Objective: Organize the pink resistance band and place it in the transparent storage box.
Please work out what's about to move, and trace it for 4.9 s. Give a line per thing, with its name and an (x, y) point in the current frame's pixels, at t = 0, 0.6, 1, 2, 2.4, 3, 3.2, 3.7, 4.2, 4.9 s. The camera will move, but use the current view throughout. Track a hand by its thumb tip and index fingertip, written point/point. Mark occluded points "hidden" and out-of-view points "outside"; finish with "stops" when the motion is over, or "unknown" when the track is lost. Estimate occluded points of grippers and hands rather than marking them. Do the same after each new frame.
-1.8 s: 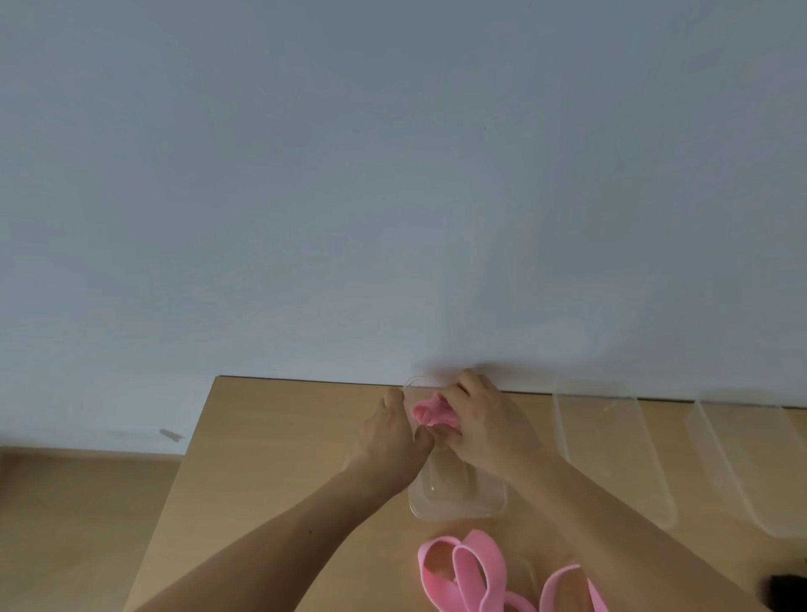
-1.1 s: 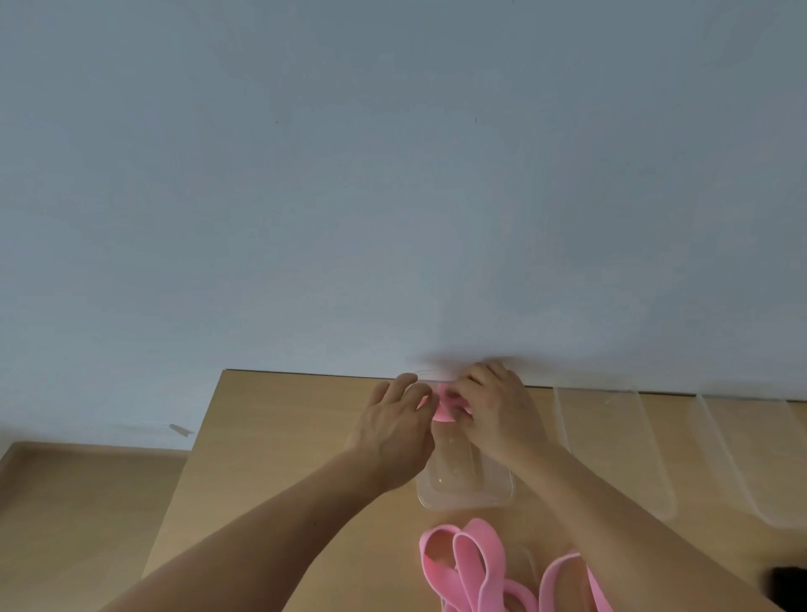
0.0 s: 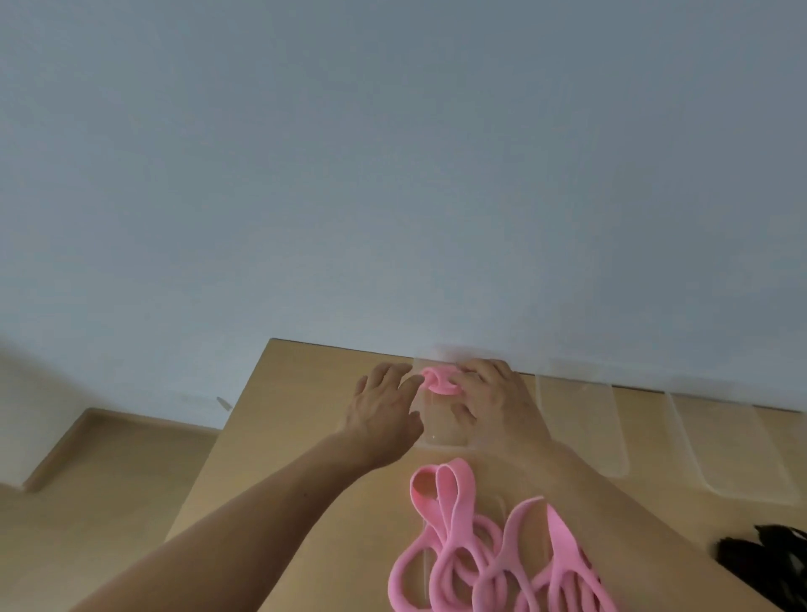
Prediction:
pink resistance band: (459, 527) (465, 513) (474, 509) (464, 484) (445, 521) (429, 536) (439, 544) (448, 538) (461, 535) (432, 513)
left hand: (416, 409)/(421, 369) (385, 536)/(398, 483) (427, 591)/(430, 511) (435, 499)/(459, 486) (441, 532)/(457, 561) (433, 541)/(448, 536) (425, 553)/(457, 566) (447, 572)/(439, 518) (453, 597)/(448, 532) (417, 577)/(411, 498)
right hand: (457, 400)/(446, 373) (460, 542)/(457, 515) (459, 523)/(452, 520) (497, 527)/(477, 483) (431, 586)/(448, 554) (438, 549)/(439, 562) (444, 565)/(439, 571) (460, 552)/(455, 539) (464, 557)/(465, 573) (432, 542)/(423, 549)

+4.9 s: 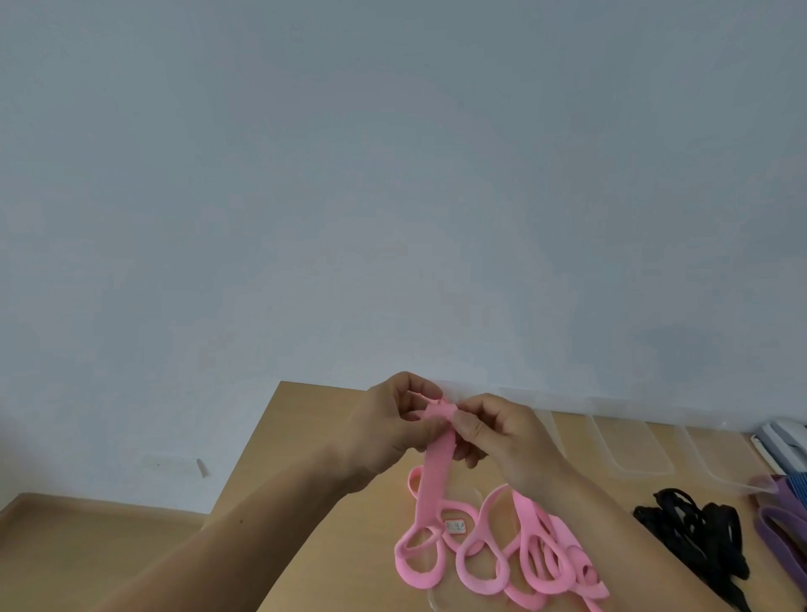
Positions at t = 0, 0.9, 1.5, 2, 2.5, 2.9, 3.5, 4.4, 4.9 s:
pink resistance band: (435, 467) (443, 480) (450, 483) (449, 457) (430, 467) (436, 475) (447, 450) stops
left hand: (447, 425)/(437, 402) (458, 442)/(450, 422) (455, 447)/(459, 440) (453, 439)/(449, 422) (446, 439)/(436, 408) (447, 430)/(452, 425) (451, 445)/(439, 412) (448, 436)/(439, 413) (447, 456)/(448, 431)
right hand: (452, 414)/(447, 422) (463, 447)/(457, 411) (460, 442)/(461, 424) (461, 442)/(463, 420) (455, 423)/(453, 423) (446, 430)/(448, 412) (456, 421)/(457, 415) (453, 416)/(457, 415) (452, 424)/(451, 411)

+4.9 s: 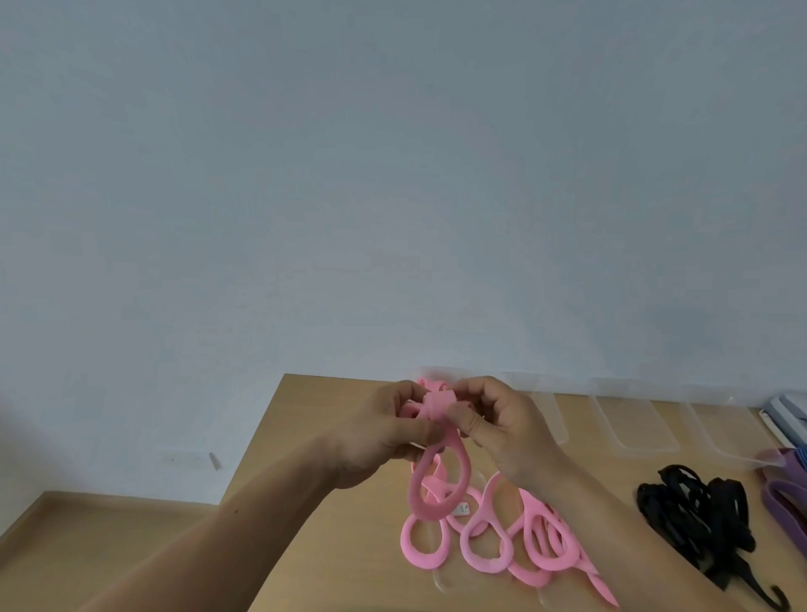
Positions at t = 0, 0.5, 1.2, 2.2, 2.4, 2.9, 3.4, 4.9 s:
pink resistance band: (439, 435) (438, 427) (445, 427) (435, 419) (436, 410) (429, 398) (421, 401) (427, 408)
left hand: (440, 438)/(442, 414) (442, 430)/(440, 405) (445, 441)/(450, 419) (434, 427)/(440, 403) (445, 424)/(436, 379) (428, 414)/(427, 397) (406, 394)/(422, 397) (404, 402)/(406, 404)
right hand: (445, 407)/(445, 394) (446, 428)/(445, 388) (443, 412)/(443, 404) (445, 398)/(440, 411) (442, 409)/(439, 394) (436, 421)/(437, 382) (450, 400)/(440, 388) (419, 407)/(421, 385)

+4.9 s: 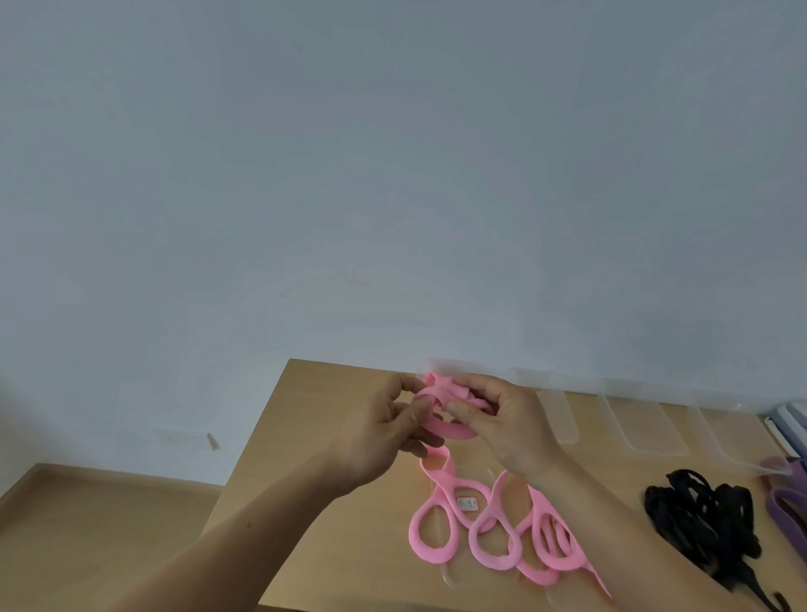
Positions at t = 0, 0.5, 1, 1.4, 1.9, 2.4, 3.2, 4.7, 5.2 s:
pink resistance band: (451, 406) (421, 419) (446, 407) (440, 399) stops
left hand: (428, 399)/(429, 400) (413, 421)/(422, 423) (441, 401)/(453, 405) (423, 383)/(439, 368) (434, 388)/(442, 381) (428, 395)/(440, 379) (426, 385)/(434, 374) (419, 430)/(427, 405) (406, 501)/(417, 469)
right hand: (443, 404)/(447, 382) (404, 425)/(408, 405) (444, 417)/(448, 405) (450, 409)/(451, 394) (442, 394)/(445, 395) (439, 404)/(441, 400) (438, 399)/(444, 396) (457, 427)/(455, 427) (455, 528)/(453, 532)

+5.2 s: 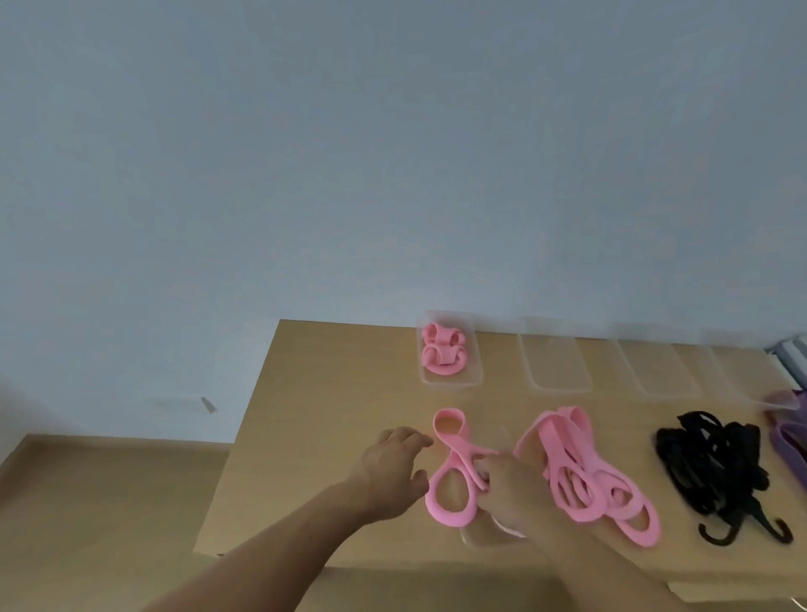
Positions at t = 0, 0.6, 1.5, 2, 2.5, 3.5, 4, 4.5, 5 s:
pink resistance band: (459, 464) (490, 458) (482, 426) (481, 427) (476, 429) (473, 442) (472, 432) (489, 429) (463, 440)
left hand: (422, 467)/(431, 431) (483, 436)/(480, 381) (492, 344)/(492, 360) (497, 344)/(510, 372) (505, 362)/(483, 358) (480, 359)/(493, 383) (484, 376)/(478, 359) (521, 362)/(520, 374) (498, 383)/(484, 368)
right hand: (472, 486)/(471, 491) (503, 415)/(499, 420) (520, 330)/(521, 358) (496, 356)/(515, 359) (506, 345)/(498, 352) (499, 375)/(496, 363) (503, 362)/(500, 341) (503, 367)/(503, 356) (503, 380)/(503, 358)

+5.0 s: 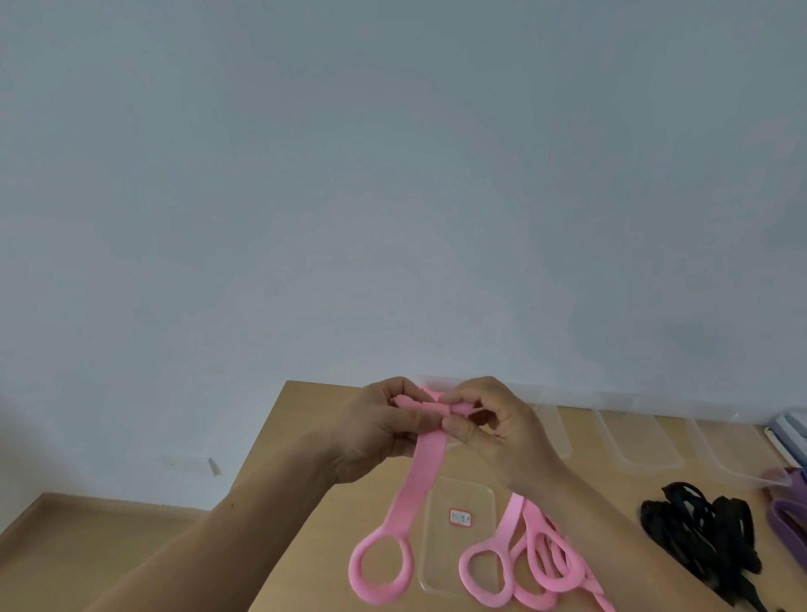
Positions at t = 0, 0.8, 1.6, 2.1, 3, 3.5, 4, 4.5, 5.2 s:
pink resistance band: (419, 480) (436, 479) (446, 472) (440, 448) (445, 447) (435, 440) (441, 444) (444, 435) (448, 430)
left hand: (439, 421)/(430, 409) (442, 398)/(449, 423) (443, 436)/(432, 411) (446, 413)/(434, 398) (449, 408)/(448, 410) (438, 417)/(431, 398) (440, 433)/(431, 410) (450, 422)/(440, 412) (450, 445)/(453, 418)
right hand: (443, 419)/(443, 401) (438, 409)/(449, 398) (451, 404)/(448, 401) (443, 406)/(447, 386) (446, 415)/(458, 392) (442, 417)/(449, 389) (449, 408)/(448, 405) (448, 431)/(449, 404) (446, 423)/(452, 403)

